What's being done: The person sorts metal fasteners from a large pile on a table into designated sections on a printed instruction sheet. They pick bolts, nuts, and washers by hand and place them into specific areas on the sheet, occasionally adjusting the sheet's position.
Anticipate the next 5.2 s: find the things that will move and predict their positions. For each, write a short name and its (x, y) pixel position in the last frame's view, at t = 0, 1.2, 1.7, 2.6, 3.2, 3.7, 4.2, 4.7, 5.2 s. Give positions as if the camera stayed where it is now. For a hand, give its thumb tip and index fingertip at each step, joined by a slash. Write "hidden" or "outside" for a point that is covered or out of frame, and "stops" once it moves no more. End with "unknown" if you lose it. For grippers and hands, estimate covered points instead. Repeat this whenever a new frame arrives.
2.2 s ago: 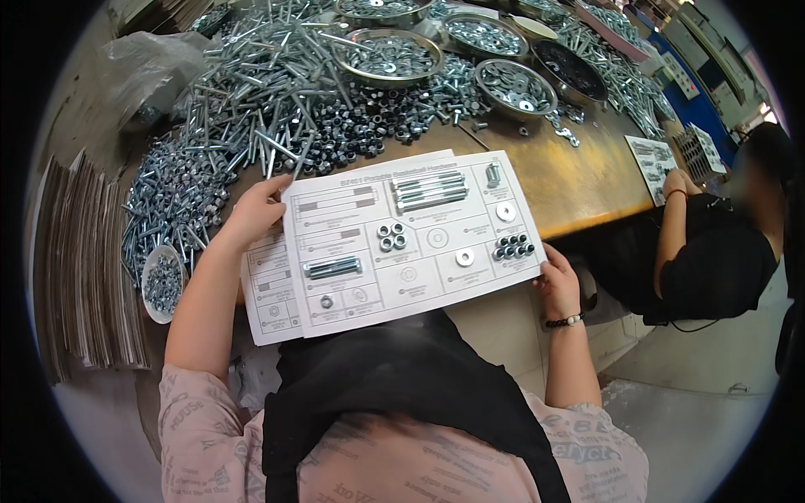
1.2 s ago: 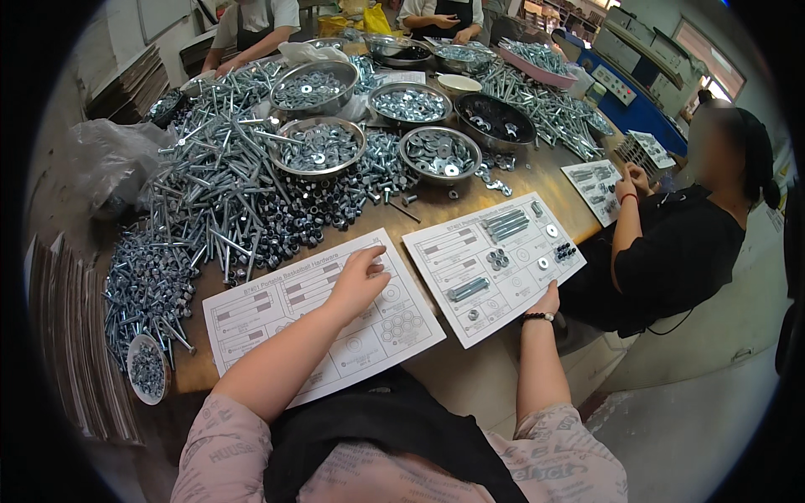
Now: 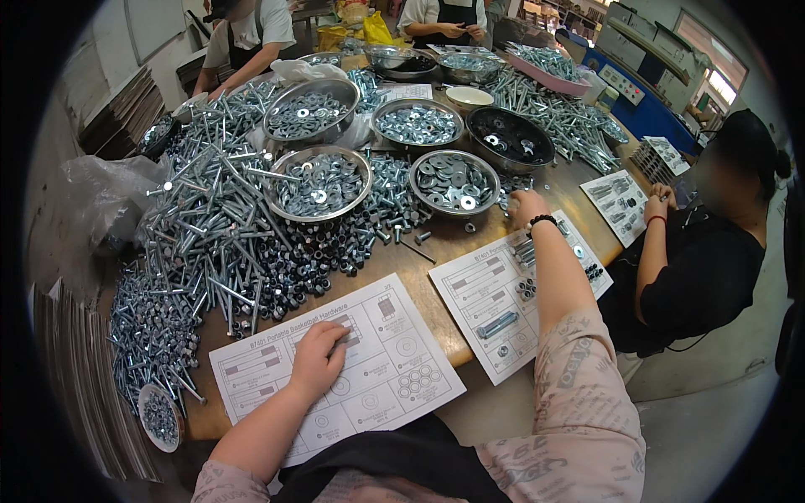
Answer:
bunch of small silver washers: hidden hidden hidden (492, 229) (363, 322) (340, 330) (339, 337) (283, 355) (283, 375)
thin dark metal pin: (418, 253) (418, 253) (418, 253) (418, 253) (418, 253) (418, 253) (386, 288) (350, 328) (309, 373)
left hand: (342, 346)/(345, 332) (343, 349)/(347, 340) (344, 349)/(348, 341) (344, 346)/(349, 339) (353, 300)/(369, 298) (324, 303)/(351, 305) (321, 307)/(346, 304) (276, 323)/(292, 324) (267, 337)/(293, 333)
right hand: (510, 209)/(514, 198) (506, 198)/(505, 193) (497, 199)/(503, 190) (488, 230)/(484, 223) (407, 275)/(408, 266) (471, 228)/(478, 227) (394, 267)/(394, 262) (372, 297)/(374, 291) (334, 368)/(335, 364)

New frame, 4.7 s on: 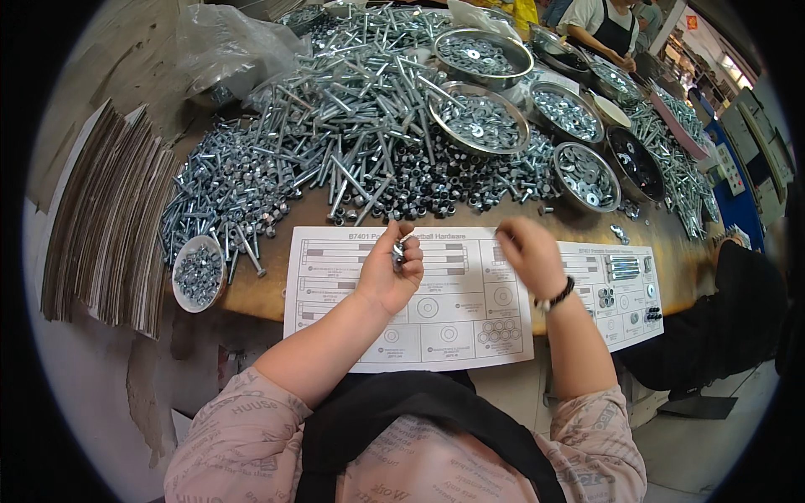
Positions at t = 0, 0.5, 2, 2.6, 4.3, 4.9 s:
bunch of small silver washers: (398, 254) (398, 270) (345, 340) stops
thin dark metal pin: (466, 257) (416, 280) (365, 339) (393, 329) (553, 218) (553, 218)
bunch of short silver bolts: hidden hidden hidden hidden (480, 217) (475, 234)
left hand: (391, 223)/(407, 231) (380, 232)/(411, 239) (340, 353)/(340, 328) (349, 353)/(351, 329) (422, 282)/(430, 245) (456, 243)/(463, 229)
right hand: (499, 238)/(502, 234) (436, 287)/(441, 283) (375, 340)/(380, 334) (421, 329)/(426, 323) (480, 212)/(476, 204) (485, 234)/(480, 225)

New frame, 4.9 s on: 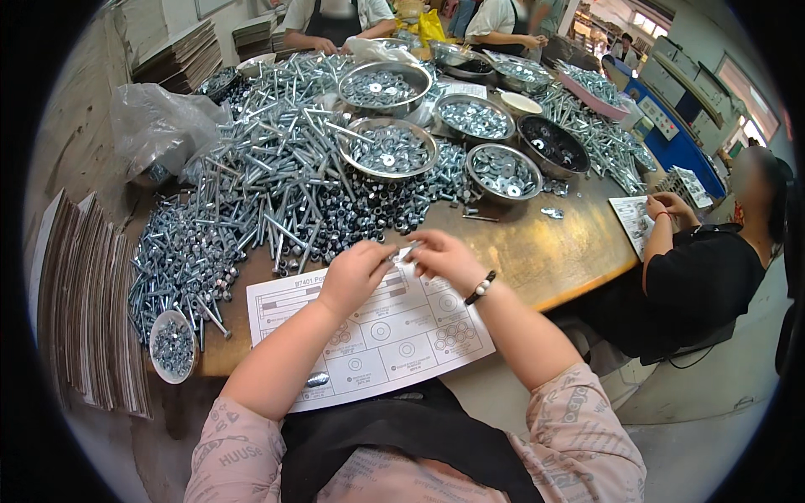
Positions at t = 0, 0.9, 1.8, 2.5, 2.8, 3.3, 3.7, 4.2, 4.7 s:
bunch of short silver bolts: (405, 253) (432, 268) hidden hidden hidden (432, 265) stops
pair of dark lock nuts: hidden hidden hidden (389, 226) (386, 226) (406, 257) (445, 336) stops
pair of dark lock nuts: hidden hidden hidden (399, 226) (395, 225) (437, 258) (465, 333) stops
left hand: (389, 266)/(392, 252) (430, 279)/(429, 261) (381, 244)/(382, 240) (388, 245)/(389, 240) (383, 245)/(386, 242) (401, 267)/(404, 257) (435, 341)/(443, 331) (397, 302)/(405, 289) (371, 234)/(372, 230)
right hand: (415, 250)/(410, 244) (439, 257)/(437, 254) (401, 226)/(402, 229) (408, 238)/(401, 224) (403, 232)/(402, 232) (439, 269)/(434, 259) (469, 342)/(464, 332) (465, 302)/(461, 288) (388, 228)/(386, 225)

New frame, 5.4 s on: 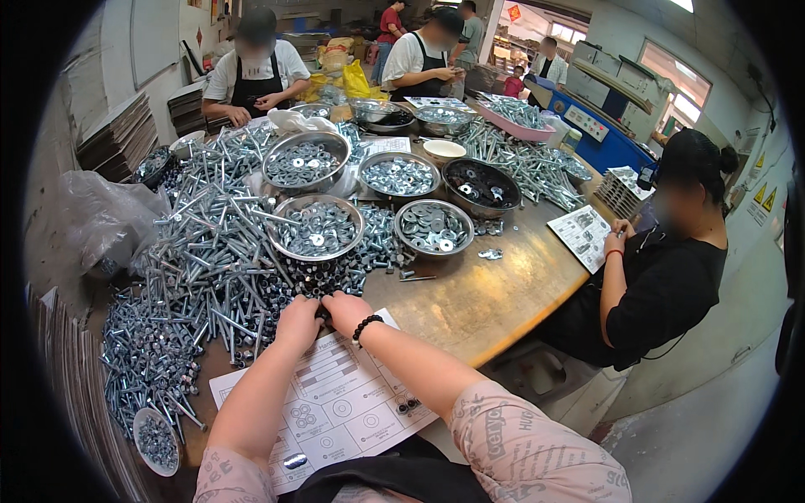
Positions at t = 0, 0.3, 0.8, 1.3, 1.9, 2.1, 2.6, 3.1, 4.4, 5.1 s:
pair of dark lock nuts: hidden (300, 303) (315, 310) (341, 342) (401, 384) (406, 381) (408, 387) stops
pair of dark lock nuts: hidden (327, 301) (331, 305) (381, 339) (416, 378) (420, 378) (424, 382) (420, 387) hidden hidden
left hand: (320, 322)/(316, 307) (308, 325)/(309, 319) (312, 326)/(311, 326) (343, 352)/(343, 336) (394, 387)/(401, 382) (399, 387)/(410, 380) (399, 389)/(404, 377) (396, 393)/(406, 384) (235, 356)/(220, 338) (215, 330)/(215, 322)
right hand: (332, 317)/(329, 307) (335, 313)/(329, 310) (340, 313)/(335, 310) (387, 341)/(381, 330) (425, 381)/(416, 372) (427, 380)/(420, 372) (432, 380)/(424, 373) (432, 381)/(423, 376) (314, 345)/(303, 334) (254, 323)/(256, 320)

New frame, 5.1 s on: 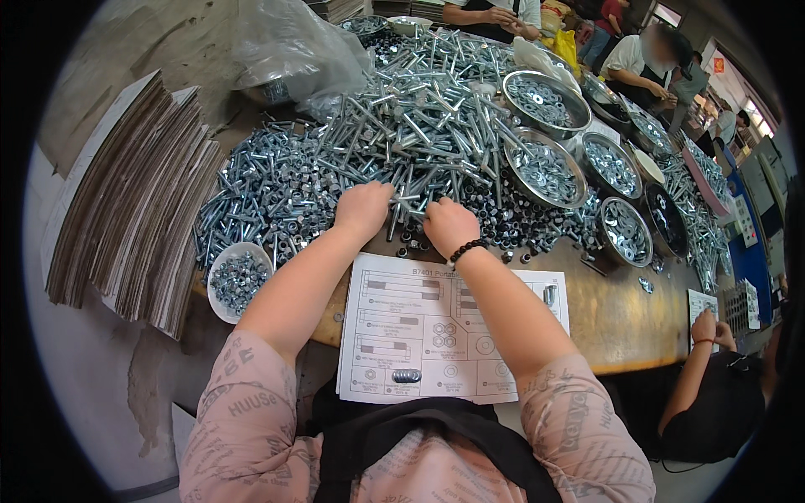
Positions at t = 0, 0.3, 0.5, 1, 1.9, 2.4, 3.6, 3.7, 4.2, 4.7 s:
bunch of long silver bolts: (392, 199) (406, 195) (405, 197) (416, 221) (486, 298) (481, 304) (492, 301) stops
long silver bolts: (425, 210) (413, 227) (421, 225) (509, 248) (524, 304) (485, 293) (494, 290) stops
left hand: (383, 204)/(387, 197) (389, 199)/(405, 192) (394, 196)/(397, 194) (389, 214)/(398, 212) (464, 303)/(476, 283) (454, 318)/(463, 297) (474, 316)/(474, 273) (450, 308)/(453, 266) (286, 207)/(281, 182) (314, 216)/(312, 199)
right hand: (430, 219)/(433, 217) (420, 233)/(422, 227) (432, 234)/(433, 227) (507, 257)/(504, 259) (519, 293)/(523, 288) (500, 311)/(498, 296) (551, 272)/(531, 258) (549, 274)/(535, 257) (518, 297)/(510, 284) (377, 242)/(372, 234)

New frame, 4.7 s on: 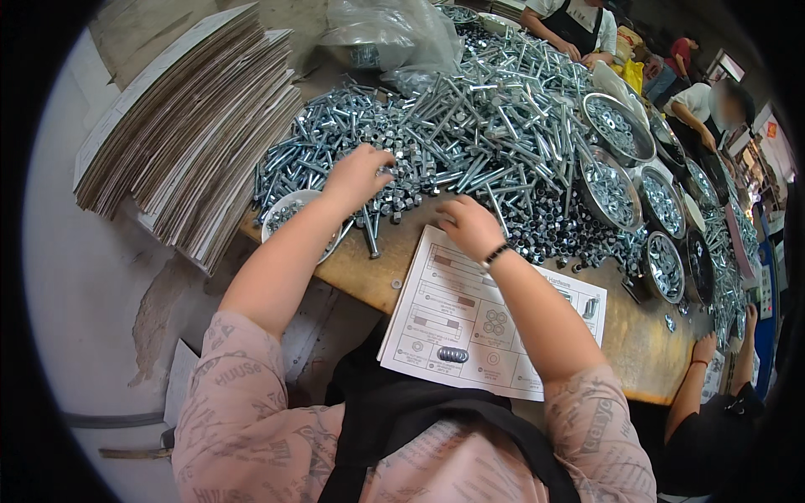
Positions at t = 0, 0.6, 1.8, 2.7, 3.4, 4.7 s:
pair of large silver nuts: (385, 169) (399, 223) (475, 294) (467, 307) (490, 321) hidden
pair of large silver nuts: hidden (437, 204) (502, 328) (497, 325) (502, 323) hidden
left hand: (388, 181)/(389, 165) (399, 233)/(403, 218) (463, 305)/(472, 289) (464, 322)/(480, 298) (477, 301)/(484, 268) (429, 317)/(441, 315)
right hand: (446, 220)/(441, 211) (436, 207)/(439, 202) (495, 339)/(502, 325) (494, 340)/(499, 315) (511, 334)/(520, 308) (485, 319)/(486, 304)

